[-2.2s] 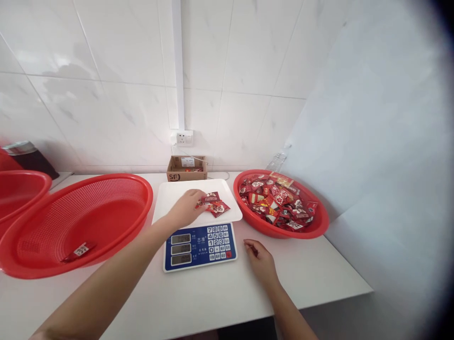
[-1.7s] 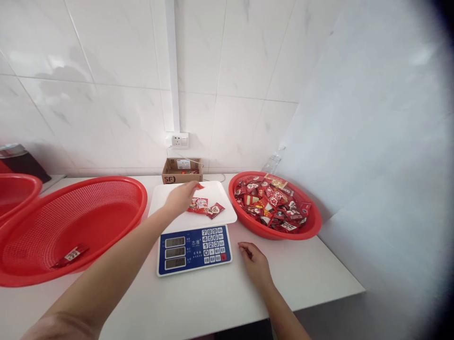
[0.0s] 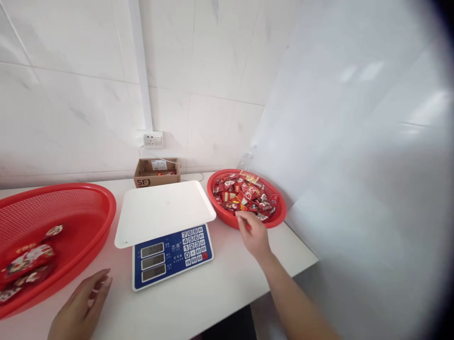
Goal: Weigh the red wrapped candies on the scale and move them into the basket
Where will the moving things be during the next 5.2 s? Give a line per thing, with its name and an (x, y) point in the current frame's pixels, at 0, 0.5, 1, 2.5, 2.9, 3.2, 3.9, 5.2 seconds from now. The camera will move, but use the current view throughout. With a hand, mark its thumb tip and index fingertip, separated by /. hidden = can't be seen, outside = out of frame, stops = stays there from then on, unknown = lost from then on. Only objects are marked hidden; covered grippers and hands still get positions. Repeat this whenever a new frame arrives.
red candy with white spots: hidden (240, 186) (230, 183) (158, 216) stops
red and orange snack packet: hidden hidden hidden (238, 199) (230, 182) (172, 202) stops
right hand: (239, 219)/(234, 214) (238, 190)/(243, 186) (231, 186)/(228, 184) (243, 202)/(235, 198) (232, 186)/(231, 185) (206, 187)/(202, 180) (242, 205)/(238, 194) (238, 205)/(229, 200)

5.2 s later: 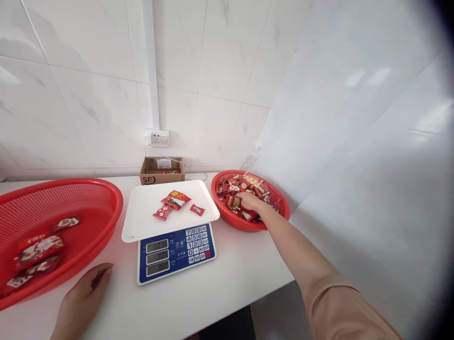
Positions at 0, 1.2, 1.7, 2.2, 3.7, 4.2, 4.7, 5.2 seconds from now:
red candy with yellow label: hidden hidden hidden (242, 193) (183, 216) stops
right hand: (241, 205)/(232, 200) (242, 204)/(230, 202) (242, 205)/(234, 205) (242, 199)/(238, 194) (237, 192)/(234, 193) (245, 194)/(243, 190) (225, 207)/(221, 202) (237, 194)/(236, 185)

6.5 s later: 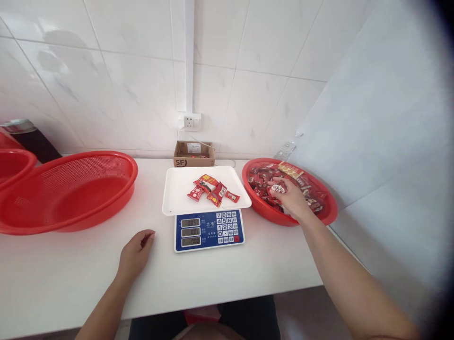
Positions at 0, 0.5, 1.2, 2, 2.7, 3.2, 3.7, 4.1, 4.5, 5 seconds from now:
red candy with white spots: (196, 194) (196, 194) (196, 194) (196, 194) (199, 192) (143, 200) (68, 212) stops
red and orange snack packet: (207, 182) (207, 182) (207, 182) (207, 182) (207, 182) (207, 182) (210, 184) (152, 166) (107, 199) (107, 199)
red candy with yellow label: (214, 198) (214, 198) (214, 198) (214, 198) (214, 198) (214, 198) (214, 198) (214, 198) (214, 198) (178, 177)
maroon candy with round white label: (278, 189) (240, 183) (227, 190) stops
left hand: (153, 235)/(153, 235) (152, 236)/(153, 236) (153, 236)/(153, 235) (119, 219)/(107, 204) (198, 196)/(205, 180) (141, 180)/(140, 175) (205, 193)/(219, 179) (153, 170)/(154, 156) (200, 196)/(202, 192) (177, 181)/(176, 178)
right hand: (270, 189)/(272, 178) (239, 185)/(233, 175) (284, 207)/(284, 198) (255, 231)/(250, 227) stops

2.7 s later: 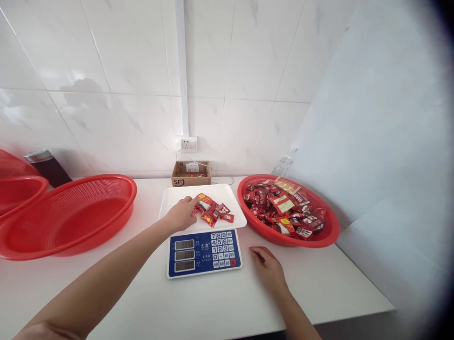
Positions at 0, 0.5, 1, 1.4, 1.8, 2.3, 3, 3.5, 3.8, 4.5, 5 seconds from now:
red candy with white spots: (194, 212) (137, 222) (68, 234) stops
small red wrapped candy: (227, 217) (227, 217) (227, 217) (227, 217) (227, 217) (227, 217) hidden hidden hidden (220, 214) (142, 196)
red and orange snack packet: (204, 202) (204, 202) (205, 203) (150, 188) (105, 221) (105, 221) (105, 221) (105, 221) (105, 221) hidden hidden
red candy with yellow label: (209, 218) (209, 218) (209, 218) (209, 218) (209, 218) (172, 198) hidden hidden hidden hidden hidden
red candy with white lettering: (216, 212) (216, 212) (216, 212) (216, 212) (216, 212) (216, 212) (211, 210) (157, 190) (102, 216) hidden hidden
maroon candy with round white label: (223, 209) (223, 209) (223, 209) (223, 209) (223, 209) (223, 209) (219, 210) (219, 208) (206, 206) (99, 220) hidden
left hand: (193, 216)/(200, 200) (138, 202)/(138, 196) (200, 213)/(214, 198) (150, 192)/(151, 178) (193, 217)/(196, 212) (171, 202)/(171, 199) (213, 215)/(215, 210) (148, 195)/(153, 190) (186, 210)/(188, 202) (142, 202)/(142, 194) (153, 203)/(153, 196)
right hand: (254, 254)/(249, 250) (253, 253)/(249, 250) (253, 254)/(249, 252) (253, 253)/(248, 251) (253, 253)/(249, 251) (253, 253)/(249, 252) (221, 216)/(215, 207) (222, 209)/(216, 207) (210, 203)/(208, 204) (221, 218)/(218, 213) (243, 209)/(238, 202)

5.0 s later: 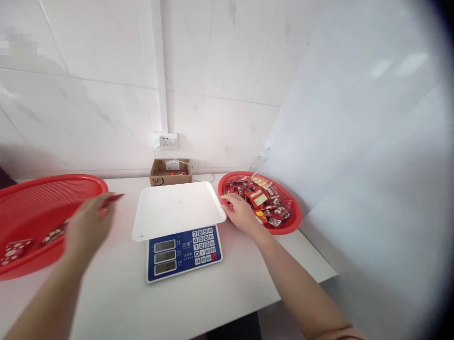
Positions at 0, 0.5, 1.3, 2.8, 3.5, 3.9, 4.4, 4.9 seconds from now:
large red snack packet with white picture: hidden (235, 189) (246, 185) (184, 203) stops
handful of small red candies: hidden hidden hidden (237, 199) (207, 204) (203, 201) (192, 205) (188, 214)
left hand: (127, 206)/(128, 198) (117, 212)/(112, 203) (125, 236)/(128, 228) (124, 244)/(128, 243) (126, 245)/(130, 244) stops
right hand: (222, 205)/(219, 199) (232, 206)/(224, 194) (249, 189)/(247, 180) (234, 201)/(230, 197) (202, 203)/(200, 199) (195, 198)/(194, 195) (190, 195)/(189, 193) (221, 205)/(220, 207)

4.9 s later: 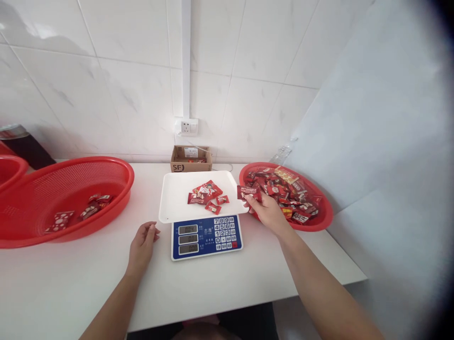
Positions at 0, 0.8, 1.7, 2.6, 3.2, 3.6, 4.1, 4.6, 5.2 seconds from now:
red packet with white characters: hidden hidden hidden hidden (287, 185) (243, 186) (216, 199) stops
right hand: (247, 195)/(244, 197) (229, 195)/(223, 179) (257, 206)/(252, 201) (275, 194)/(270, 189) (281, 187)/(279, 184) (246, 188)/(241, 183) (238, 199)/(234, 187) (256, 208)/(253, 199) (257, 207)/(254, 199)

